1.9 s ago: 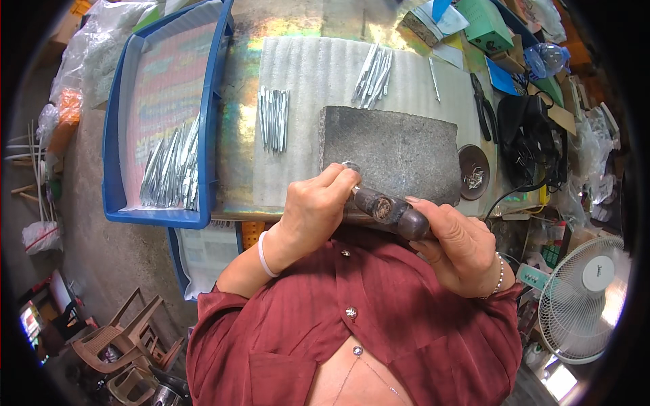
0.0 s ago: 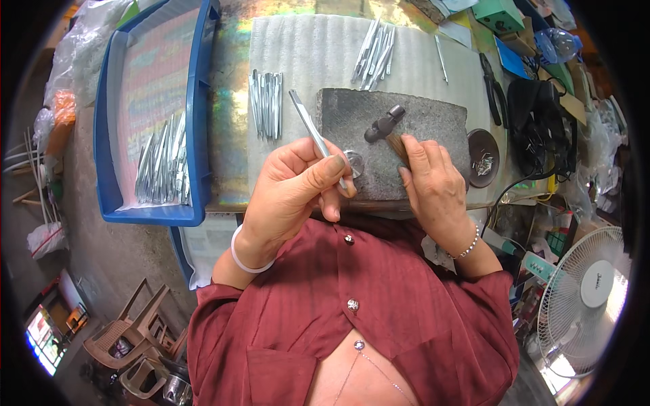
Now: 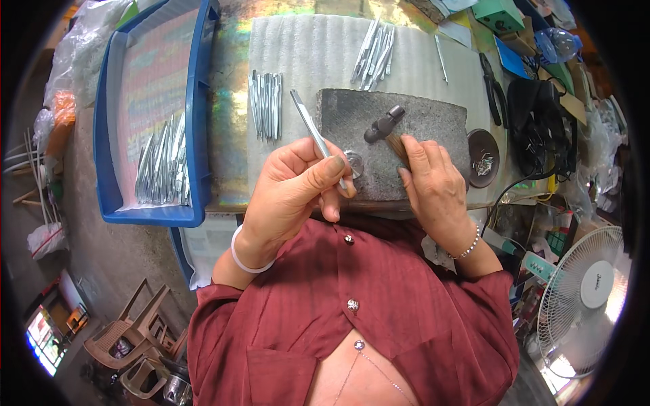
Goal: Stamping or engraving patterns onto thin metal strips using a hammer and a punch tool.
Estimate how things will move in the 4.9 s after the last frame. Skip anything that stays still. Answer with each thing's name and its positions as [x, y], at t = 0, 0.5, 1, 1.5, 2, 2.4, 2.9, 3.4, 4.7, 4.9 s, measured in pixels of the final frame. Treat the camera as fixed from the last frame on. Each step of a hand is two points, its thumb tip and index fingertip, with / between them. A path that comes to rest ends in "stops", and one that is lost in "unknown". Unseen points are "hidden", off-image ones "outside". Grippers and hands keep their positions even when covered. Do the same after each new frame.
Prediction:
thin silver metal strip: [320, 142] [328, 133] [310, 167] [342, 157] [350, 179] [357, 184] [363, 180] [366, 192] [370, 212] [375, 216]
thin silver metal strip: [442, 59] [442, 59] [442, 47] [437, 141] [366, 172] [372, 177] [379, 170] [378, 182] [375, 217] [380, 219]
left hand: [332, 158]/[344, 164] [341, 154]/[345, 136] [325, 183]/[329, 169] [345, 176]/[353, 156] [345, 191]/[346, 178] [352, 200]/[352, 190] [359, 200]/[359, 192] [363, 210]/[358, 207] [386, 189]/[372, 192] [397, 199]/[377, 198]
right hand: [411, 173]/[407, 138] [458, 89]/[460, 82] [445, 57]/[447, 47] [426, 150]/[416, 127] [366, 179]/[369, 167] [362, 191]/[374, 177] [371, 185]/[378, 173] [372, 192]/[382, 186] [387, 152]/[388, 166] [402, 158]/[400, 172]

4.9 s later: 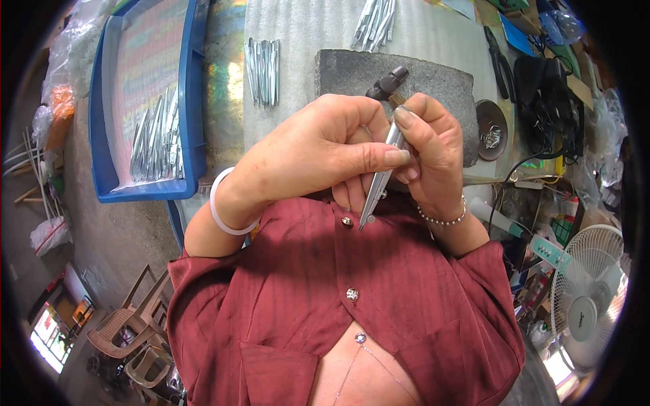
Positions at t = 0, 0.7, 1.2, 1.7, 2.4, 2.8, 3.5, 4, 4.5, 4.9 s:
ball-peen hammer with wooden handle: [394, 97] [394, 97] [394, 97] [394, 97] [394, 97] [394, 97] [394, 97] [394, 97] [405, 106] [400, 102]
thin silver metal strip: [378, 175] [382, 127] [293, 107] [357, 143] [332, 171] [319, 143] [246, 60] hidden hidden hidden
thin silver metal strip: [384, 175] [406, 120] [444, 29] stops
thin silver metal strip: hidden hidden hidden hidden hidden hidden hidden hidden [358, 2] [316, 11]
left hand: [403, 154]/[380, 155] [398, 130]/[381, 128] [269, 91]/[273, 83] [342, 167]/[343, 158] [333, 187]/[338, 179] [299, 162]/[307, 152] [251, 59]/[245, 54] [284, 28]/[278, 24] [353, 16]/[337, 17] [278, 9]/[279, 4]
right hand: [405, 111]/[404, 127] [432, 71]/[428, 85] [432, 12]/outside [363, 126]/[357, 125] [325, 138]/[328, 145] [321, 120]/[321, 125] [361, 162]/[355, 136] [384, 152]/[383, 130] [406, 143]/[414, 107] [403, 133]/[410, 105]

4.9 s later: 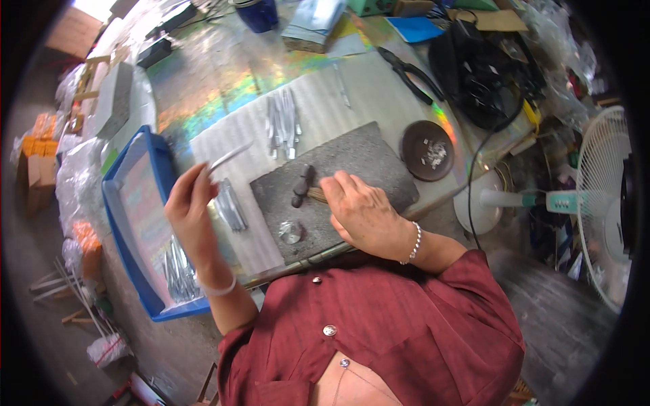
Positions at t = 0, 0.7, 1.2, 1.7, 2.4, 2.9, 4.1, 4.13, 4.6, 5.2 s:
ball-peen hammer with wooden handle: [318, 194] [430, 131] [417, 128] [426, 126] [319, 218] [319, 219] [333, 205] [333, 205] [331, 207] [324, 213]
thin silver metal strip: [227, 157] [261, 257] [259, 259] [250, 258] [262, 245] [267, 245] [260, 245] [260, 245] [263, 246] [298, 257]
left hand: [203, 175]/[203, 166] [253, 259]/[249, 256] [275, 257]/[279, 248] [265, 261]/[269, 258] [267, 250]/[279, 242] [269, 245]/[280, 237] [283, 239]/[284, 236] [283, 239]/[284, 236] [285, 240]/[285, 236] [287, 247]/[294, 235]
right hand: [340, 210]/[331, 187] [428, 142]/[437, 139] [425, 139]/[428, 132] [407, 139]/[409, 139] [310, 252]/[306, 248] [297, 247]/[301, 235] [322, 224]/[324, 209] [322, 224]/[324, 209] [322, 225]/[323, 210] [316, 234]/[314, 219]

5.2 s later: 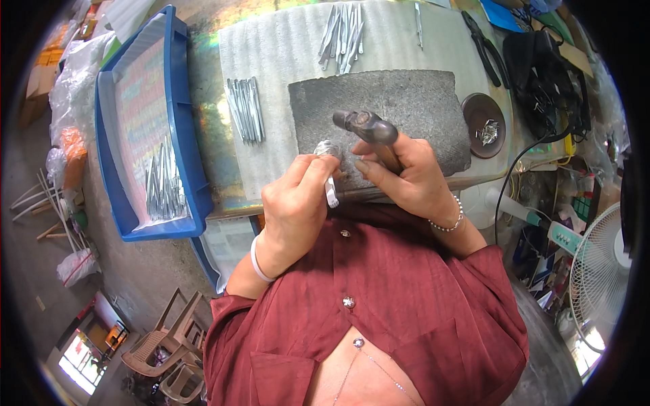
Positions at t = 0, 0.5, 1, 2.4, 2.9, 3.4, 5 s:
ball-peen hammer with wooden handle: [381, 145] [351, 222] [407, 181] [365, 216] [402, 105] [380, 113] [373, 115]
thin silver metal strip: [418, 25] [418, 25] [418, 25] [418, 25] [418, 25] [418, 25] [336, 173]
thin silver metal strip: [330, 190] [337, 182] [345, 175] [343, 169] [262, 147] [262, 133] [328, 176]
left hand: [317, 174]/[334, 161] [342, 179]/[347, 167] [326, 172]/[337, 161] [327, 171]/[337, 162] [274, 152]/[291, 153] [302, 159]/[291, 130] [328, 195]/[329, 184]
right hand: [363, 167]/[366, 149] [341, 214]/[337, 201] [420, 213]/[404, 153] [432, 256]/[424, 226] [417, 127]/[408, 89] [409, 124]/[400, 91] [327, 186]/[330, 170]

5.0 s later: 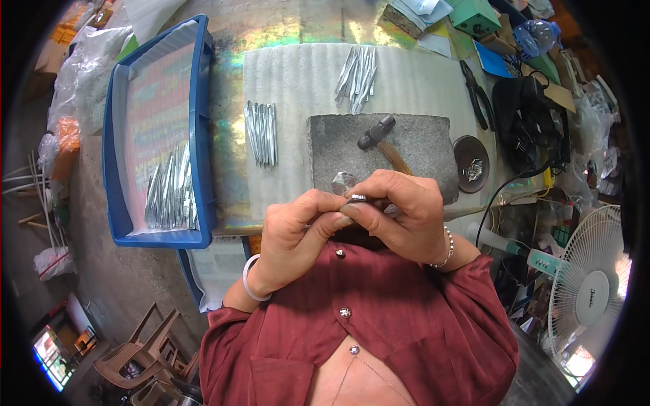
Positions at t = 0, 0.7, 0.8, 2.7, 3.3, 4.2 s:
thin silver metal strip: [359, 198] [361, 202] [361, 201] [356, 212] [427, 73] [409, 75]
thin silver metal strip: [345, 201] [348, 205] [347, 205] [351, 211] [291, 194] [308, 177]
left hand: [344, 218]/[346, 208] [346, 218]/[350, 208] [347, 218]/[350, 208] [360, 185]/[355, 195] [305, 200]/[296, 188] [333, 188]/[332, 180]
right hand: [349, 208]/[354, 195] [350, 214]/[356, 198] [351, 215]/[356, 199] [359, 153]/[363, 164] [418, 42]/[422, 51] [410, 183]/[407, 152]

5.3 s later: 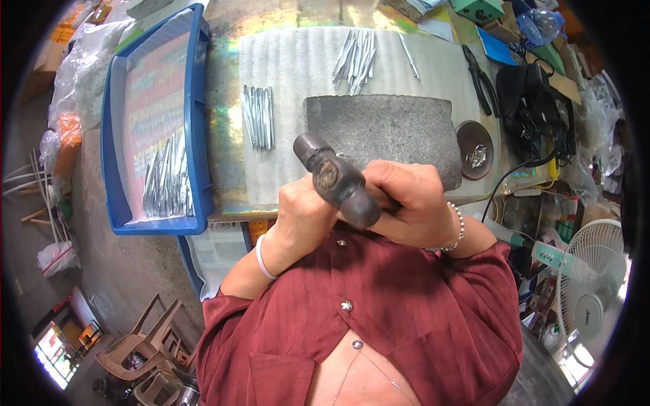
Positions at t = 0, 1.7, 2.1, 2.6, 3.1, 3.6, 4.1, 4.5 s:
ball-peen hammer with wooden handle: [345, 188] [504, 332] [410, 165] [389, 131] [397, 134] stops
thin silver metal strip: [409, 56] [409, 56] [409, 56] [409, 56] [409, 56] [412, 33] [404, 187] [361, 196]
thin silver metal strip: hidden [353, 180] [298, 160] [278, 142] [282, 139] [281, 163] [328, 164] [344, 178]
left hand: [341, 192]/[350, 178] [339, 180]/[349, 174] [335, 178]/[336, 173] [288, 148]/[305, 152] [314, 156]/[314, 141] [298, 170]/[304, 163] [333, 183]/[344, 168] [342, 196]/[346, 183]
right hand: [354, 211]/[357, 188] [456, 279]/[464, 264] [426, 201]/[426, 156] [406, 156]/[402, 124] [420, 78]/[423, 66] [413, 52]/[419, 41] [392, 183]/[389, 165] [363, 188]/[363, 175]

